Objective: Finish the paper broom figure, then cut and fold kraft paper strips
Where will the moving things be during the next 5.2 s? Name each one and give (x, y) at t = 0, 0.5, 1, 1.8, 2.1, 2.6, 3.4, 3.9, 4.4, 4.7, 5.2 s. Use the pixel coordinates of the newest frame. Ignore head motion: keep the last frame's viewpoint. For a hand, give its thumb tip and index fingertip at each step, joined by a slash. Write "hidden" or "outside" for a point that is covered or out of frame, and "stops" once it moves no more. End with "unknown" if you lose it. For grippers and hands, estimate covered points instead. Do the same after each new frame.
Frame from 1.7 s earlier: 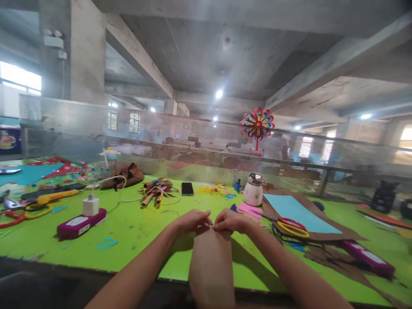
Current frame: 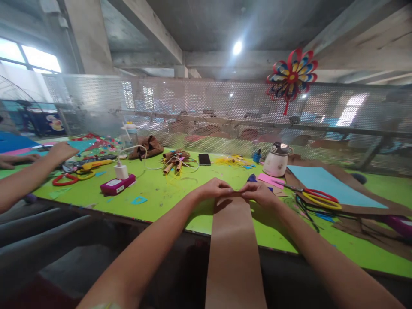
kraft paper strip: (235, 251) (241, 251) (238, 248) (238, 244) (237, 245) (237, 245) (231, 246) (234, 248) (240, 249) (241, 250) (247, 251)
right hand: (242, 196)/(241, 195) (239, 196)/(239, 195) (240, 196)/(240, 198) (239, 193)/(240, 198) (240, 192)/(241, 199) (237, 196)/(234, 196) (238, 193)/(240, 202) (237, 193)/(243, 202) (239, 193)/(245, 202) (237, 195)/(242, 202) (240, 193)/(247, 202)

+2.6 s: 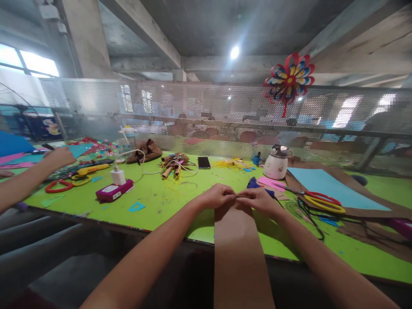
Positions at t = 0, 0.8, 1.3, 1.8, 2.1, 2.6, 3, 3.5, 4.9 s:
kraft paper strip: (239, 253) (234, 254) (237, 256) (243, 257) (245, 259) (250, 260) (257, 262) stops
left hand: (234, 199)/(235, 202) (236, 199)/(233, 204) (236, 198)/(232, 204) stops
right hand: (239, 201)/(235, 200) (240, 198)/(242, 207) (239, 198)/(244, 207) (241, 197)/(247, 206) (239, 200)/(244, 207) (242, 198)/(249, 206) stops

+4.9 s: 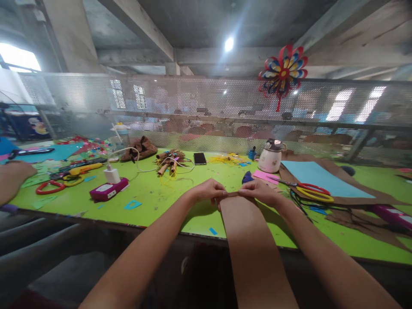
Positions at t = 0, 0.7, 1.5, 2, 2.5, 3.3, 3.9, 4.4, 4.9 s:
kraft paper strip: (254, 251) (251, 250) (240, 246) (240, 249) (240, 245) (253, 238) (235, 248) (230, 244) (230, 248)
left hand: (231, 195)/(227, 201) (228, 197)/(224, 202) (232, 194)/(227, 198) (228, 193)/(222, 198) (228, 189)/(221, 194) (236, 192)/(235, 198) (231, 194)/(226, 199) (224, 199)/(221, 200) (222, 199)/(224, 202)

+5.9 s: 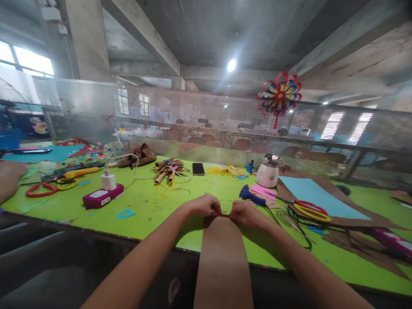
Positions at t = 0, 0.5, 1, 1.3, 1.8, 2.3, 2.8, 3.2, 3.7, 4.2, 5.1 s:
kraft paper strip: (223, 261) (225, 281) (223, 282) (224, 287) (223, 287) (222, 271) (226, 256) (229, 249) (228, 247) (232, 252) (232, 259)
left hand: (215, 216)/(221, 217) (216, 216)/(218, 217) (212, 214)/(213, 217) (215, 216)/(215, 218) (221, 206)/(218, 212) (225, 209)/(218, 215) (226, 203)/(225, 205) (230, 201)/(229, 204) (231, 201)/(230, 203) (226, 203)/(219, 211) (222, 203)/(218, 207)
right hand: (232, 216)/(231, 223) (234, 217)/(234, 223) (233, 220)/(235, 223) (235, 221)/(235, 223) (232, 223)/(234, 225) (234, 213)/(232, 210) (230, 203)/(231, 209) (234, 202)/(234, 205) (236, 202)/(234, 203) (236, 203)/(234, 205) (237, 201)/(240, 209)

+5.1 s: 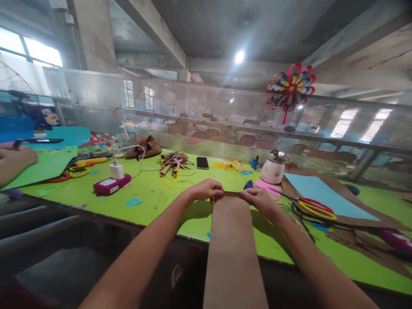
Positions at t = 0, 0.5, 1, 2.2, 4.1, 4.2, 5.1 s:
kraft paper strip: (233, 249) (230, 242) (228, 243) (223, 243) (222, 231) stops
stack of kraft sheets with blue sheet on top: (327, 197) (327, 197) (327, 197) (327, 197) (323, 189) stops
yellow-handled scissors: (313, 211) (313, 211) (313, 211) (308, 207) (282, 211) stops
right hand: (240, 194)/(243, 202) (240, 193)/(243, 202) (237, 195)/(242, 204) (295, 198)/(295, 195) (285, 185)/(287, 183) (289, 187)/(291, 184) (292, 193)/(295, 190)

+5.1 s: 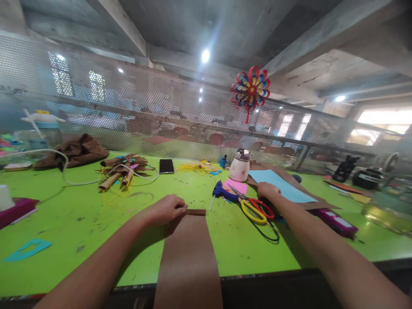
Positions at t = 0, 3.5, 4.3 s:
kraft paper strip: (189, 257) (220, 265) (203, 259)
stack of kraft sheets with blue sheet on top: (283, 186) (175, 214) (189, 214)
left hand: (187, 211)/(179, 218) (180, 191)/(182, 191) (177, 195)/(173, 200)
right hand: (257, 191)/(259, 188) (236, 267)/(225, 244) (242, 201)/(243, 198)

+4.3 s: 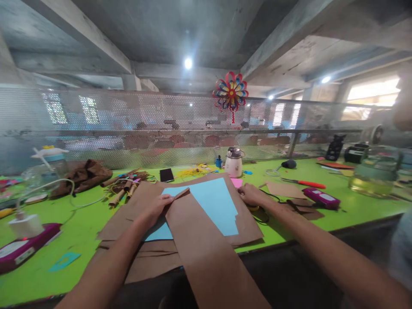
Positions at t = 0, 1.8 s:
kraft paper strip: (206, 249) (193, 223)
right hand: (237, 196)/(238, 193) (260, 171)/(262, 168)

